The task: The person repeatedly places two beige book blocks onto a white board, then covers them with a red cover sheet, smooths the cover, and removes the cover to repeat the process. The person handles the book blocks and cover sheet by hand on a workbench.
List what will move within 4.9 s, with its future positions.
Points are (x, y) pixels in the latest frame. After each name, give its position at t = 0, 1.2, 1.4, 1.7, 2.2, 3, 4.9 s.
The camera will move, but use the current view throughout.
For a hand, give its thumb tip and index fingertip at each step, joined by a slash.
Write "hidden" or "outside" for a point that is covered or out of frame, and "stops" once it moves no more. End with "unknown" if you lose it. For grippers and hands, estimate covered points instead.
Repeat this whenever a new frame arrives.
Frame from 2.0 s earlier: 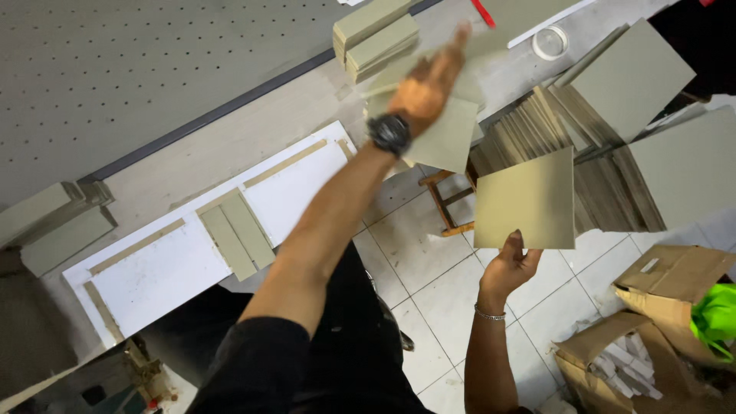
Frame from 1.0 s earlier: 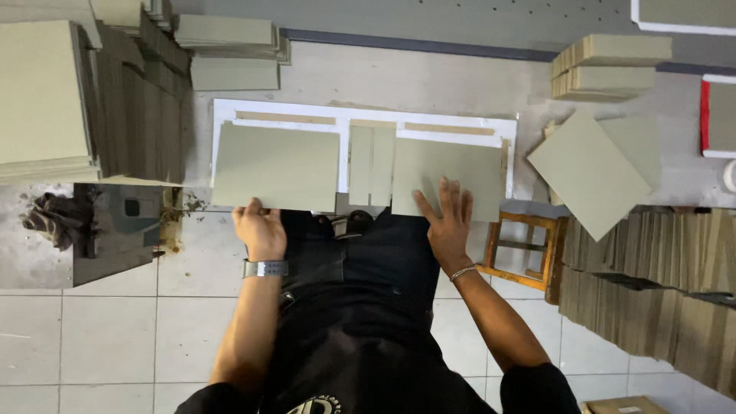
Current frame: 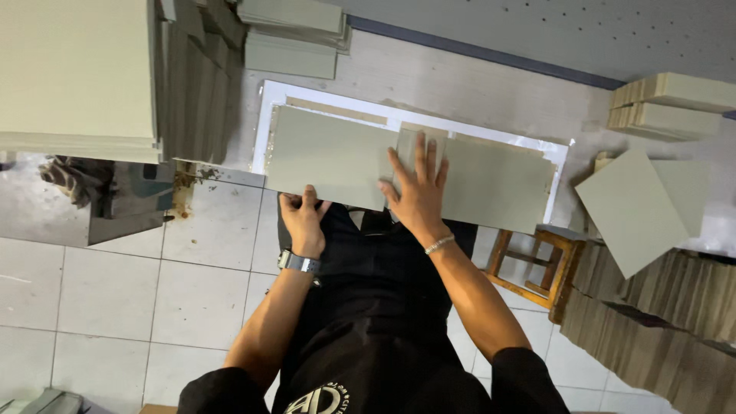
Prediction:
red cover sheet with white back: hidden hidden hidden hidden hidden outside (449, 193)
left hand: (308, 187)/(302, 197) (406, 178)/(409, 141) (408, 180)/(409, 142) (409, 181)/(413, 141) (390, 152)/(390, 123) (380, 144)/(374, 113) (284, 135)/(284, 123)
right hand: (383, 181)/(391, 152) (448, 175)/(465, 150) (446, 175)/(465, 151) (446, 175)/(466, 150) (453, 151)/(485, 115) (335, 2)/outside (624, 209)/(642, 187)

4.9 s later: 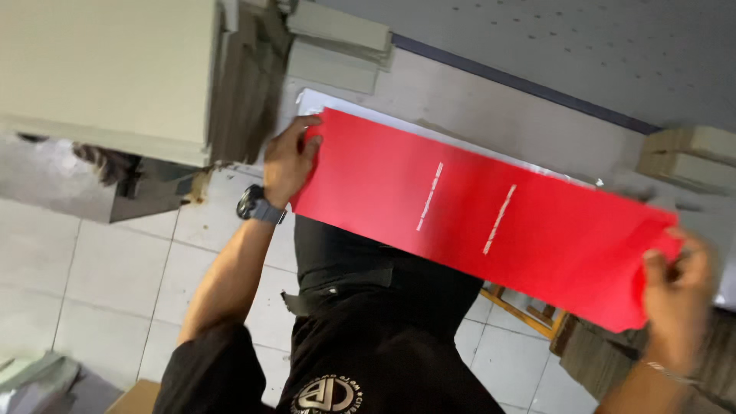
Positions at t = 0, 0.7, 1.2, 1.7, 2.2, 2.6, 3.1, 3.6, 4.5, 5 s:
red cover sheet with white back: (477, 215) (447, 200) (432, 198) (432, 197) (433, 198) (434, 196) (439, 194) stops
left hand: (317, 139)/(318, 127) (313, 136)/(320, 116) (315, 139)/(322, 121) (311, 135)/(318, 118) (312, 136)/(318, 119) (319, 135)/(319, 120) (330, 129)/(320, 118) (370, 151)/(371, 119) (377, 159)/(371, 123) (376, 159)/(374, 124)
right hand: (658, 252)/(681, 232) (586, 230)/(592, 213) (582, 231)/(591, 214) (578, 223)/(583, 208) (575, 221)/(583, 203) (572, 218)/(584, 203) (600, 217)/(623, 201) (369, 159)/(395, 127) (440, 183)/(479, 158) (409, 171)/(445, 144)

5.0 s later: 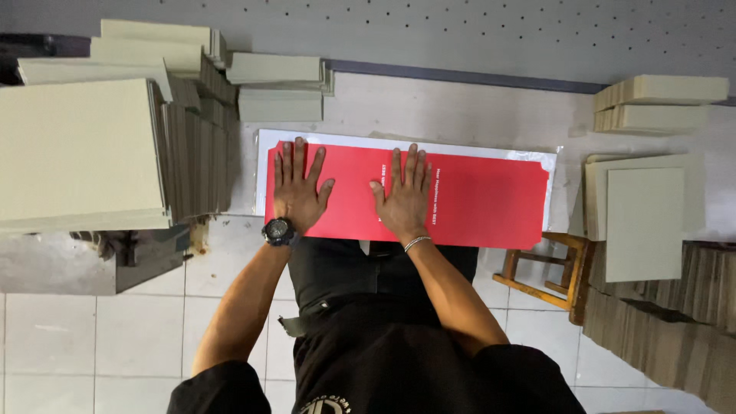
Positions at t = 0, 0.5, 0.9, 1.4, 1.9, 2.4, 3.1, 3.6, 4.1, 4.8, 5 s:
red cover sheet with white back: (406, 194) (408, 197) (428, 174) outside stops
small stack of beige spine strips: (281, 106) (281, 106) (281, 106) (281, 106) (277, 103) (300, 110) (427, 101) (441, 102) (440, 100) stops
narrow beige spine strip: hidden hidden hidden hidden hidden hidden hidden (514, 98) (440, 201) (423, 202) (417, 201)
narrow beige spine strip: hidden hidden hidden hidden hidden hidden hidden hidden (440, 99) (400, 153) (389, 191)
left hand: (335, 178)/(324, 147) (316, 235)/(319, 201) (273, 175)/(274, 163) unknown
right hand: (370, 182)/(397, 150) (490, 243)/(498, 215) (588, 191)/(587, 185) outside (312, 117)/(328, 101) (325, 114)/(339, 114) (446, 117)/(450, 94) (504, 125)/(510, 120) (440, 219)/(444, 216) (426, 216)/(433, 214) (423, 216)/(431, 217)

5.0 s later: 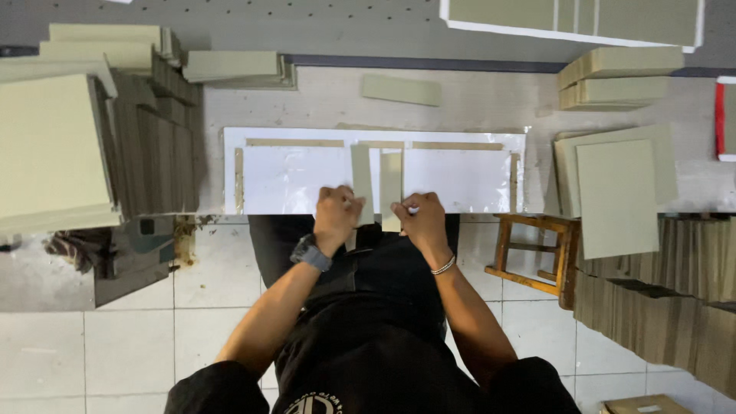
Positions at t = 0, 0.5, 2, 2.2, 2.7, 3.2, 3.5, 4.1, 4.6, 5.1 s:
large beige cardboard panel: (618, 198) (618, 198) (618, 198) (641, 187) (646, 295) (575, 244) (468, 199) (460, 180) stops
large beige cardboard panel: hidden hidden hidden hidden (609, 163) (480, 71) (281, 139) (295, 182) (303, 178) (304, 180)
left hand: (363, 198)/(352, 199) (374, 202)/(366, 158) (522, 177)/(537, 144) (563, 159)/(581, 138) (585, 215)/(593, 180) (425, 110)/(430, 89) (293, 192)/(289, 188) (310, 214)/(302, 211) (316, 209)/(313, 212) (320, 208)/(318, 213)
right hand: (396, 206)/(405, 207) (386, 195)/(391, 168) (572, 236)/(636, 217) (599, 237)/(627, 205) (645, 329)/(641, 322) (530, 278)/(536, 275) (467, 223)/(462, 228) (451, 198)/(450, 213) (371, 205)/(380, 186) (338, 185)/(344, 155)

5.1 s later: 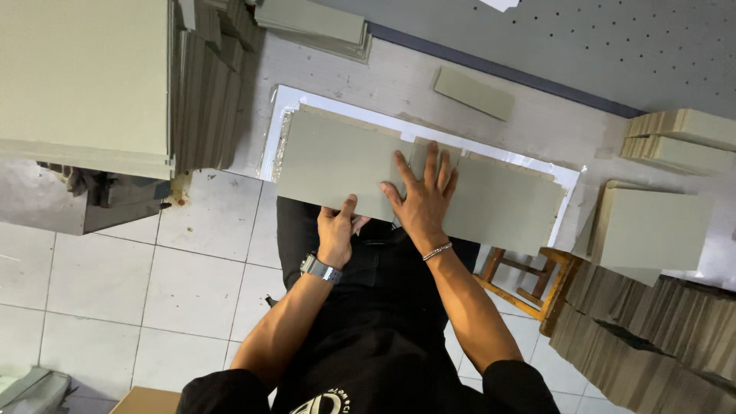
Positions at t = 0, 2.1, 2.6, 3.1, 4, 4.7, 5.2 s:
red cover sheet with white back: hidden hidden (640, 155) (481, 217) (428, 200) (433, 193) (428, 190)
left hand: (352, 200)/(346, 202) (422, 202)/(431, 160) (427, 141)/(383, 109) (317, 140)/(298, 130) (289, 136)/(275, 134) (293, 134)/(269, 122) (287, 131)/(267, 122)

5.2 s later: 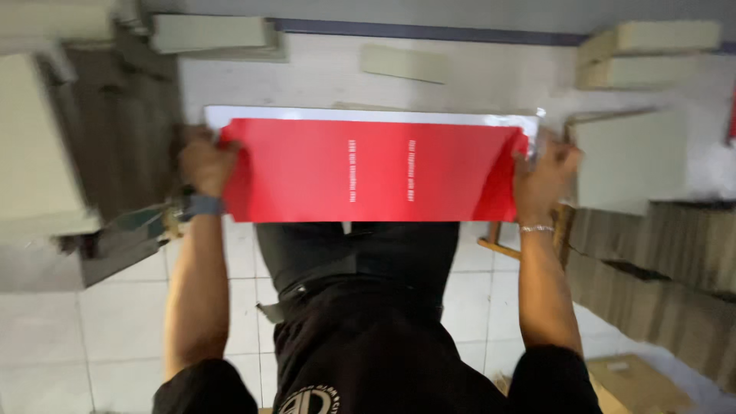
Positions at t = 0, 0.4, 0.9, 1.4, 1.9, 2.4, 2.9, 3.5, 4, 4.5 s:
red cover sheet with white back: (379, 170) (380, 172) (380, 172) (380, 172) (380, 172) (380, 150) outside stops
narrow beige spine strip: hidden hidden hidden hidden hidden hidden hidden (407, 49) (443, 169) (394, 179)
narrow beige spine strip: hidden hidden hidden hidden hidden hidden hidden hidden (406, 55) (361, 172)
left hand: (235, 144)/(213, 140) (235, 136)/(194, 140) (239, 145)/(195, 135) (239, 144)/(200, 134) (300, 226)/(275, 172) (208, 161)/(212, 151) outside (344, 64)/(339, 47) (395, 70)/(396, 40) (356, 177)/(350, 184)
right hand: (514, 146)/(545, 134) (277, 173)/(290, 132) (478, 168)/(515, 145) (344, 161)/(366, 125) (434, 224)/(468, 172) (565, 155)/(565, 151) outside (424, 70)/(429, 45) (451, 177)/(456, 171) (402, 186)/(405, 190)

